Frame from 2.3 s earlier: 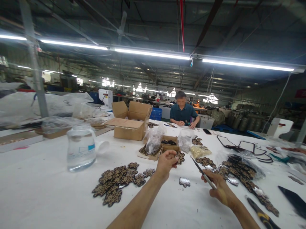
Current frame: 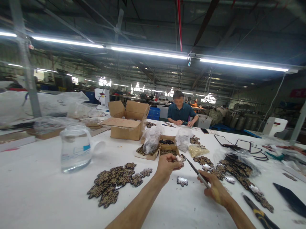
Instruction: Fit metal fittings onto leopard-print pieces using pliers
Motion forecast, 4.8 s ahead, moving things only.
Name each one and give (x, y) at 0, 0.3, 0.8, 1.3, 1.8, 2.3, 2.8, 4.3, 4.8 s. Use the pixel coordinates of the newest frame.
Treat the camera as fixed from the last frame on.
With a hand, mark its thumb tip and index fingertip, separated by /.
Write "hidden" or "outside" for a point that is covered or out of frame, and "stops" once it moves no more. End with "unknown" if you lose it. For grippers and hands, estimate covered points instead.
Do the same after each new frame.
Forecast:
leopard-print bear-shaped piece: (180, 158) (179, 159) (177, 160) (176, 160) (176, 160) (176, 160) (173, 158) (194, 177) (192, 173)
grey-handled needle-nose pliers: (198, 173) (198, 174) (197, 172) (195, 172) (196, 173) (196, 172) (194, 173) (199, 214) (199, 214)
left hand: (184, 163)/(176, 160) (184, 165)/(177, 162) (184, 165)/(182, 157) (184, 162)/(183, 158) (184, 162)/(182, 160) (184, 162)/(182, 159) (182, 160)/(179, 157) (199, 182)/(201, 180) (195, 177)/(198, 176)
right hand: (209, 193)/(198, 173) (209, 192)/(197, 174) (208, 191)/(198, 171) (208, 192)/(197, 170) (208, 192)/(197, 168) (208, 189)/(199, 164) (211, 187)/(197, 165) (201, 179)/(201, 182) (198, 176)/(199, 180)

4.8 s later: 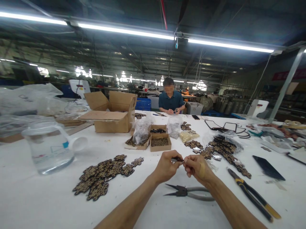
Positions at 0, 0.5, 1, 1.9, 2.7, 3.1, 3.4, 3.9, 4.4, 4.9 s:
leopard-print bear-shaped piece: (178, 159) (176, 159) (172, 156) (166, 154) (171, 157) (172, 157) (173, 156) (175, 158) stops
left hand: (182, 163)/(184, 162) (179, 161)/(181, 161) (175, 158)/(177, 158) (170, 156)/(172, 155) (175, 159)/(176, 157) (176, 158)/(178, 158) (177, 158)/(178, 157) (179, 160)/(180, 159) stops
right hand: (185, 161)/(185, 164) (183, 160)/(183, 163) (181, 165)/(180, 164) (175, 174)/(173, 174) (179, 159)/(180, 158) (180, 158)/(181, 159) (182, 158)/(183, 157) (181, 158)/(184, 158) (182, 158)/(184, 156) (184, 156)/(186, 155)

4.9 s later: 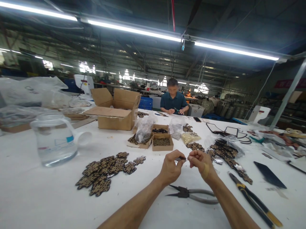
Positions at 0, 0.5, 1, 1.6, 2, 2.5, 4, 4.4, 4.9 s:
leopard-print bear-shaped piece: (181, 158) (183, 161) (183, 161) (182, 161) (181, 159) (176, 158) (173, 154) (172, 155) (175, 156)
left hand: (184, 161)/(186, 161) (185, 163)/(188, 163) (184, 164)/(188, 164) (185, 164)/(188, 163) (184, 162)/(186, 161) (178, 160)/(181, 159) (176, 157)/(177, 155) (175, 156)/(177, 155) (181, 158)/(181, 156)
right hand: (189, 157)/(190, 156) (189, 160)/(190, 159) (189, 162)/(191, 161) (189, 163)/(190, 162) (189, 161)/(191, 159) (177, 173)/(177, 175) (172, 184)/(171, 183) (173, 186)/(171, 188) (185, 157)/(185, 160)

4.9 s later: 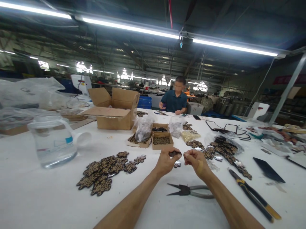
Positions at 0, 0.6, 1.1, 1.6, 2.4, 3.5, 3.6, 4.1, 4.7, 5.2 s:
leopard-print bear-shaped piece: (175, 154) (179, 156) (181, 156) (182, 157) (179, 157) (179, 157) (179, 156) (183, 160) (183, 160) (186, 165)
left hand: (181, 156)/(181, 154) (182, 157)/(184, 157) (183, 158)/(186, 159) (184, 159)/(186, 159) (185, 159)/(186, 158) (186, 159)/(186, 159) (186, 159)/(186, 159) (187, 162)/(189, 163) (187, 162)/(189, 163) (190, 168)/(191, 168)
right hand: (185, 155)/(185, 158) (185, 157)/(187, 158) (187, 158)/(189, 159) (188, 158)/(189, 156) (188, 158)/(189, 156) (190, 159)/(189, 160) (190, 158)/(190, 161) (189, 159)/(191, 163) (191, 161)/(192, 164) (194, 168)/(195, 170)

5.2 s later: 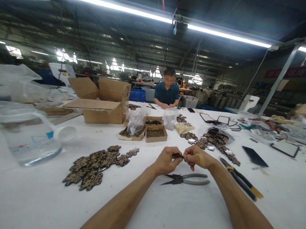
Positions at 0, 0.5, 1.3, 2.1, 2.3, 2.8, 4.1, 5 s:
left hand: (181, 160)/(183, 160) (182, 162)/(184, 163) (183, 159)/(185, 160) (184, 155)/(184, 157) (183, 155)/(184, 156) (182, 155)/(184, 156) (179, 152)/(179, 156) (179, 151)/(179, 155)
right hand: (185, 159)/(187, 161) (188, 162)/(189, 163) (186, 157)/(188, 160) (186, 154)/(186, 156) (186, 154)/(186, 156) (186, 154)/(187, 157) (182, 152)/(182, 155) (182, 151)/(182, 156)

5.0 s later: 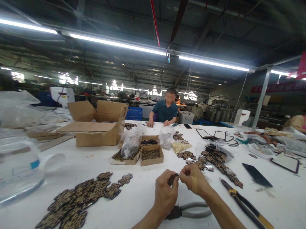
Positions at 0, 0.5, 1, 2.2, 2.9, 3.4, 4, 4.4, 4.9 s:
leopard-print bear-shaped piece: (173, 179) (170, 178) (166, 170) (169, 174) (174, 179) (175, 181) (174, 182) (174, 181) (165, 169)
yellow-and-black pliers: (242, 202) (242, 202) (246, 206) (184, 175) (188, 177) (187, 179) (187, 179) (187, 178) (187, 173)
left hand: (178, 176)/(179, 181) (176, 175)/(177, 178) (171, 169)/(172, 168) (169, 176)/(171, 177) (174, 182)/(176, 183) (174, 184)/(177, 184) (175, 184)/(177, 186) (174, 183)/(176, 186) (168, 169)/(170, 170)
right hand: (181, 175)/(181, 181) (181, 172)/(182, 176) (236, 190)/(241, 188) (177, 172)/(179, 174) (179, 178)/(181, 178) (179, 180)/(180, 180) (180, 182)/(180, 180) (179, 182)/(180, 181) (186, 175)/(185, 171)

